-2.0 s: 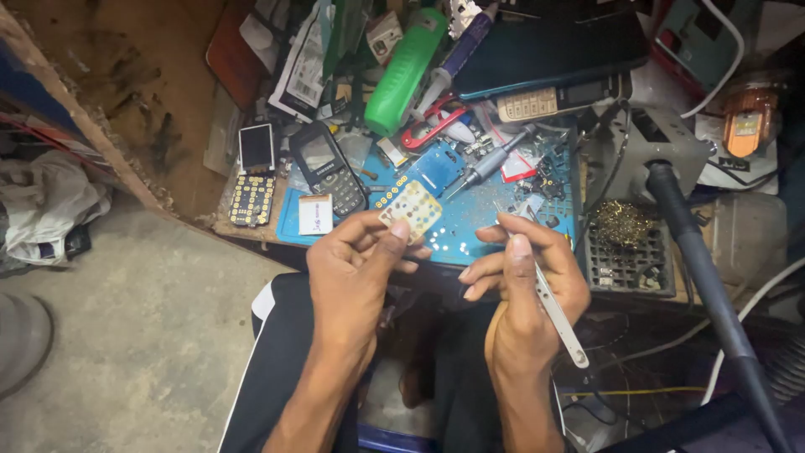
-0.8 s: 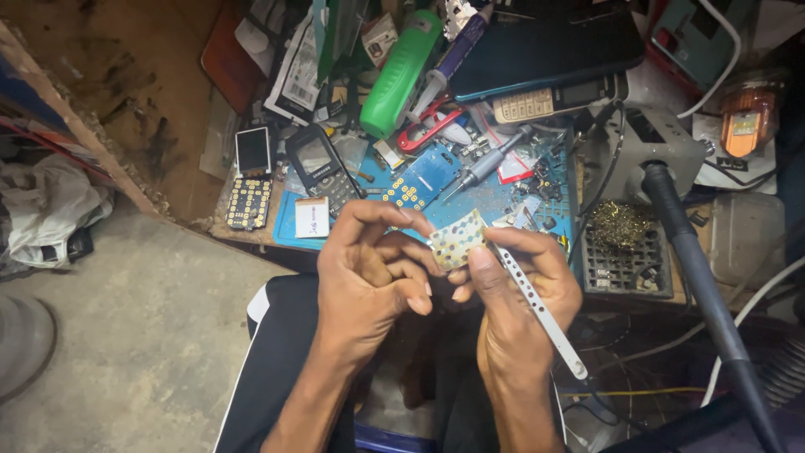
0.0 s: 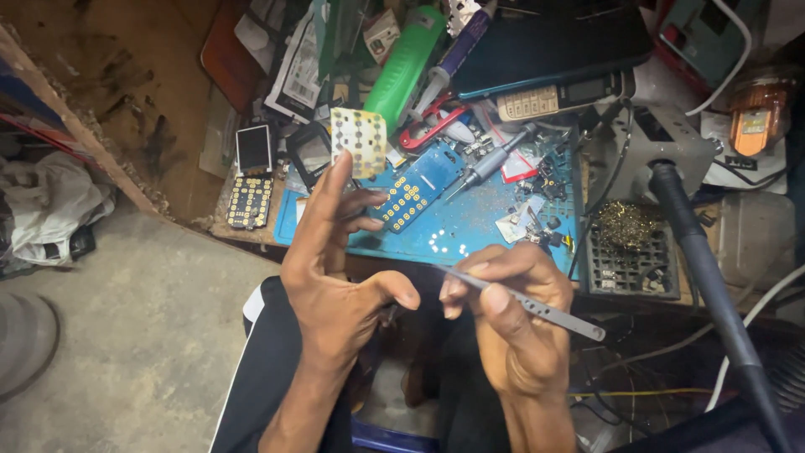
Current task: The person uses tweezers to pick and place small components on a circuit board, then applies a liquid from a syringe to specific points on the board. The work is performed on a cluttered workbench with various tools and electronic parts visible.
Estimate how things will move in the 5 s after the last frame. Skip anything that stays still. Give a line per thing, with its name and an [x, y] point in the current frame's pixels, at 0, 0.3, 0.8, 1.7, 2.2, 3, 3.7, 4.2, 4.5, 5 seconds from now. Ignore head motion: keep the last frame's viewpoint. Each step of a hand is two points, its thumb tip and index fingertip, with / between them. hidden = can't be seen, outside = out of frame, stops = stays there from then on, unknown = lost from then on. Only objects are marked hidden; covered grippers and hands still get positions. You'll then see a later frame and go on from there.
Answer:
yellowish keypad dome sheet: [360, 141] [341, 135] [347, 140] [349, 143] [391, 206] [448, 247] [440, 243] [428, 234] stops
silver perforated tweezers: [518, 299] [500, 314] [496, 317] [507, 299] [522, 293] [529, 309] [541, 307] [485, 308] stops
left hand: [431, 306]/[340, 157] [428, 301]/[335, 161] [430, 300]/[341, 160] [416, 298]/[339, 163] [369, 230]/[373, 207] [425, 262]/[411, 221] [421, 255]/[432, 251] [409, 246]/[413, 232] [405, 242]/[416, 240] [400, 241]/[414, 241]
right hand: [496, 294]/[484, 273] [462, 314]/[468, 293] [456, 321]/[465, 300] [474, 292]/[473, 276] [469, 258]/[474, 258] [474, 257]/[490, 239] [507, 258]/[511, 232] [445, 279]/[458, 263] stops

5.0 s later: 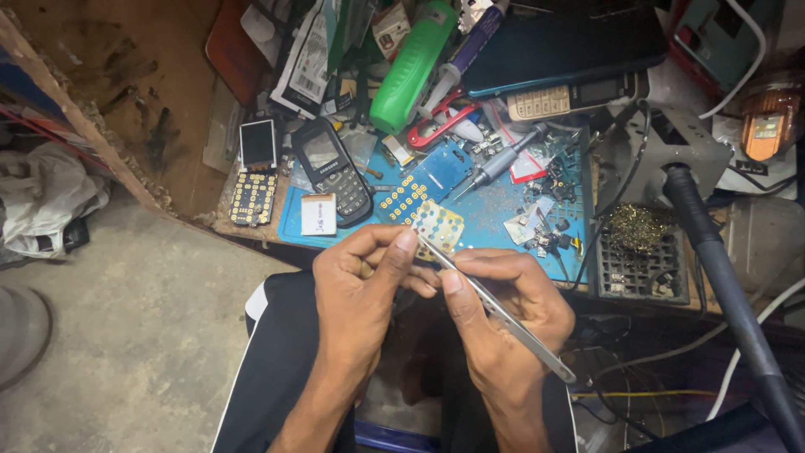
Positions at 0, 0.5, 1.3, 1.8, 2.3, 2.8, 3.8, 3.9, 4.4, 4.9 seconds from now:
yellowish keypad dome sheet: [435, 232] [435, 232] [439, 232] [439, 232] [439, 232] [396, 214] [398, 216] [398, 217] [406, 219] [419, 219]
silver perforated tweezers: [493, 305] [493, 300] [497, 296] [496, 294] [502, 295] [502, 302] [500, 294] [508, 296] [492, 302] [485, 297]
left hand: [408, 237]/[421, 237] [409, 239]/[423, 242] [412, 239]/[426, 240] [413, 241]/[425, 239] [411, 242]/[424, 237] [374, 224]/[385, 216] [377, 223]/[387, 216] [377, 224]/[387, 216] [385, 226]/[397, 217] [405, 236]/[413, 225]
right hand: [452, 278]/[467, 265] [454, 275]/[466, 262] [457, 272]/[468, 262] [456, 272]/[470, 261] [463, 272]/[475, 262] [456, 265]/[466, 260] [457, 259]/[461, 273] [468, 256]/[468, 273] [448, 271]/[465, 256] [443, 273]/[460, 251]

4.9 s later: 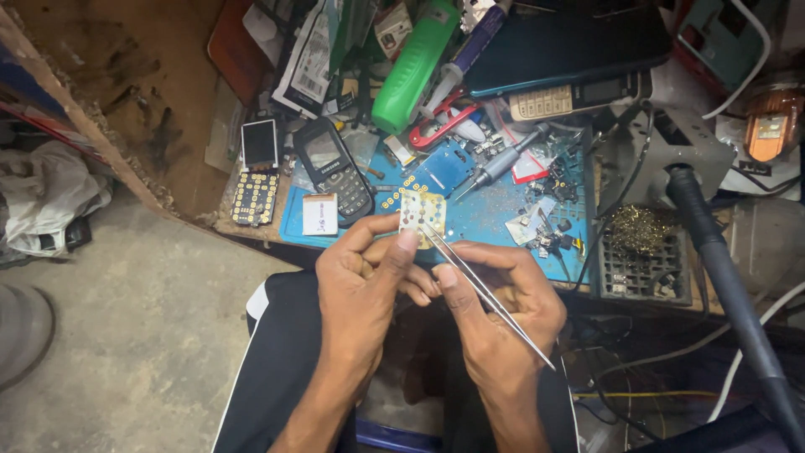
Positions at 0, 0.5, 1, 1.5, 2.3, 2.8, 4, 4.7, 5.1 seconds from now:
yellowish keypad dome sheet: [423, 218] [419, 221] [410, 223] [405, 226] [410, 223] [412, 223] [398, 222] [398, 224] [405, 226]
left hand: [408, 234]/[416, 224] [413, 239]/[414, 217] [412, 237]/[404, 223] [411, 234]/[401, 222] [415, 233]/[402, 218] [419, 231]/[405, 218] [409, 231]/[380, 185] [411, 233]/[373, 174] [408, 238]/[407, 214]
right hand: [447, 271]/[463, 250] [465, 270]/[477, 258] [462, 274]/[474, 253] [459, 273]/[467, 260] [460, 269]/[468, 259] [462, 265]/[468, 257] [459, 262]/[470, 255] [459, 266]/[465, 248] [450, 267]/[454, 248]

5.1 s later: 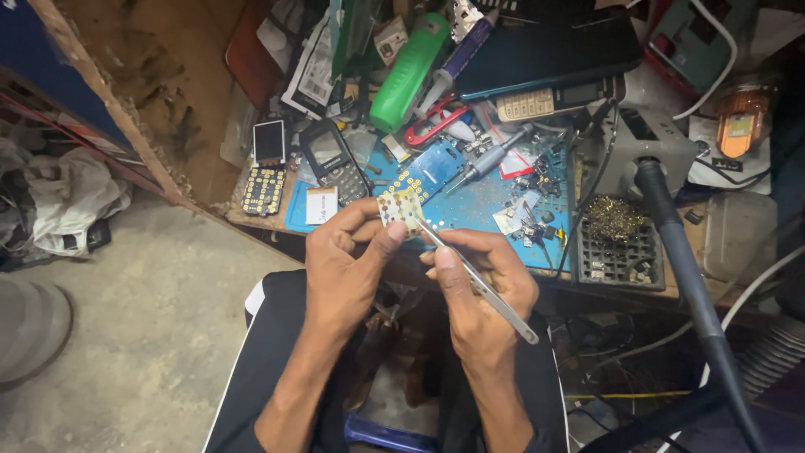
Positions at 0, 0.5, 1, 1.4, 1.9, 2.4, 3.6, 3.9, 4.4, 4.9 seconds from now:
yellowish keypad dome sheet: [401, 215] [393, 206] [393, 206] [395, 206] [386, 200] [384, 199] [412, 216] [406, 220] [389, 205] [388, 204]
left hand: [403, 225]/[403, 205] [395, 215]/[379, 188] [396, 216]/[375, 185] [398, 217]/[377, 186] [389, 212]/[369, 187] [387, 211]/[368, 187] [417, 236]/[414, 233] [412, 233]/[403, 222] [393, 215]/[404, 213] [393, 215]/[405, 218]
right hand: [441, 251]/[446, 235] [439, 256]/[441, 243] [439, 254]/[441, 242] [444, 251]/[444, 238] [456, 245]/[457, 237] [442, 248]/[445, 246] [449, 250]/[455, 225] [451, 252]/[460, 225] [445, 260]/[457, 241] [441, 259]/[448, 245]

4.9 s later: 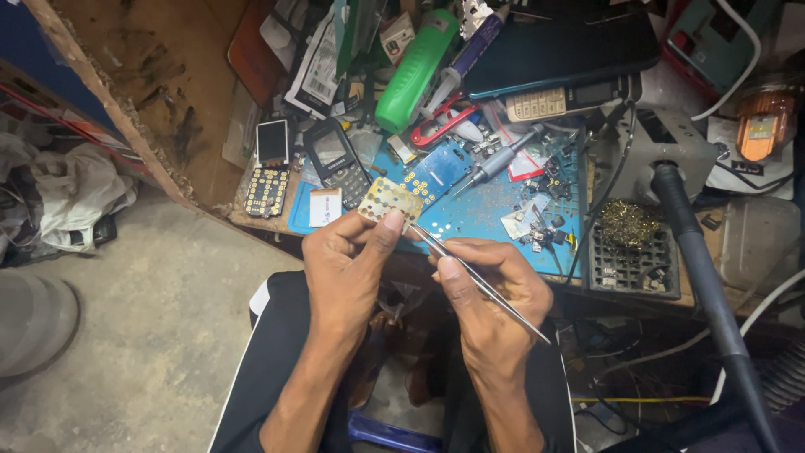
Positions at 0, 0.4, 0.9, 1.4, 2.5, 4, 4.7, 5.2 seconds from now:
yellowish keypad dome sheet: [391, 205] [391, 204] [388, 204] [392, 205] [386, 201] [414, 230] [400, 216] [400, 217]
silver perforated tweezers: [479, 283] [480, 281] [480, 279] [482, 277] [501, 271] [494, 277] [485, 283] [485, 278]
left hand: [397, 216]/[408, 219] [399, 215]/[410, 220] [395, 214]/[407, 220] [398, 215]/[409, 222] [395, 213]/[398, 206] [419, 241]/[422, 240] [405, 223]/[413, 218] [407, 224]/[414, 220]
right hand: [445, 261]/[452, 248] [448, 260]/[455, 246] [450, 259]/[454, 247] [454, 257]/[458, 247] [466, 238]/[477, 227] [466, 252]/[472, 224] [451, 258]/[455, 248] [453, 254]/[457, 241]

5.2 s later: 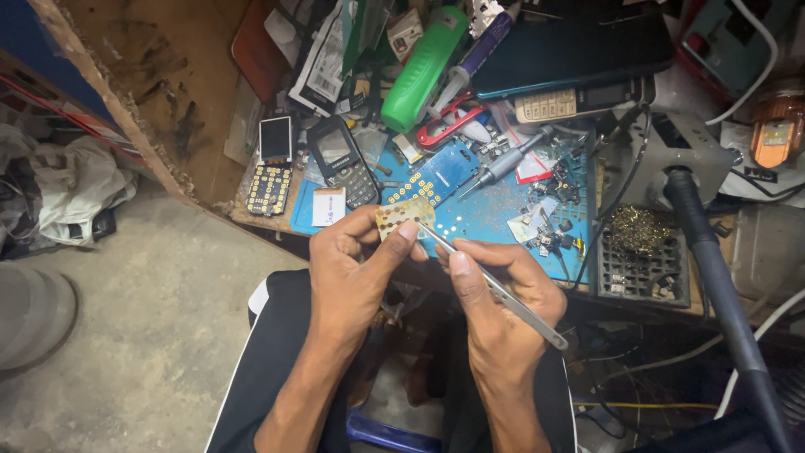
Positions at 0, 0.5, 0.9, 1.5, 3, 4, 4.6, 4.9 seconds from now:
yellowish keypad dome sheet: [406, 220] [408, 222] [403, 218] [402, 217] [399, 213] stops
silver perforated tweezers: [492, 284] [492, 281] [511, 282] [499, 278] [495, 284] [504, 281] [500, 279] [496, 278]
left hand: [413, 228]/[420, 223] [416, 228]/[423, 223] [409, 225]/[414, 223] [411, 224]/[415, 224] [405, 220]/[415, 223] stops
right hand: [459, 259]/[464, 245] [459, 258]/[464, 243] [480, 251]/[485, 243] [461, 245]/[472, 234] [460, 257]/[462, 245] [472, 253]/[473, 242] [461, 249]/[468, 236] [457, 251]/[466, 236]

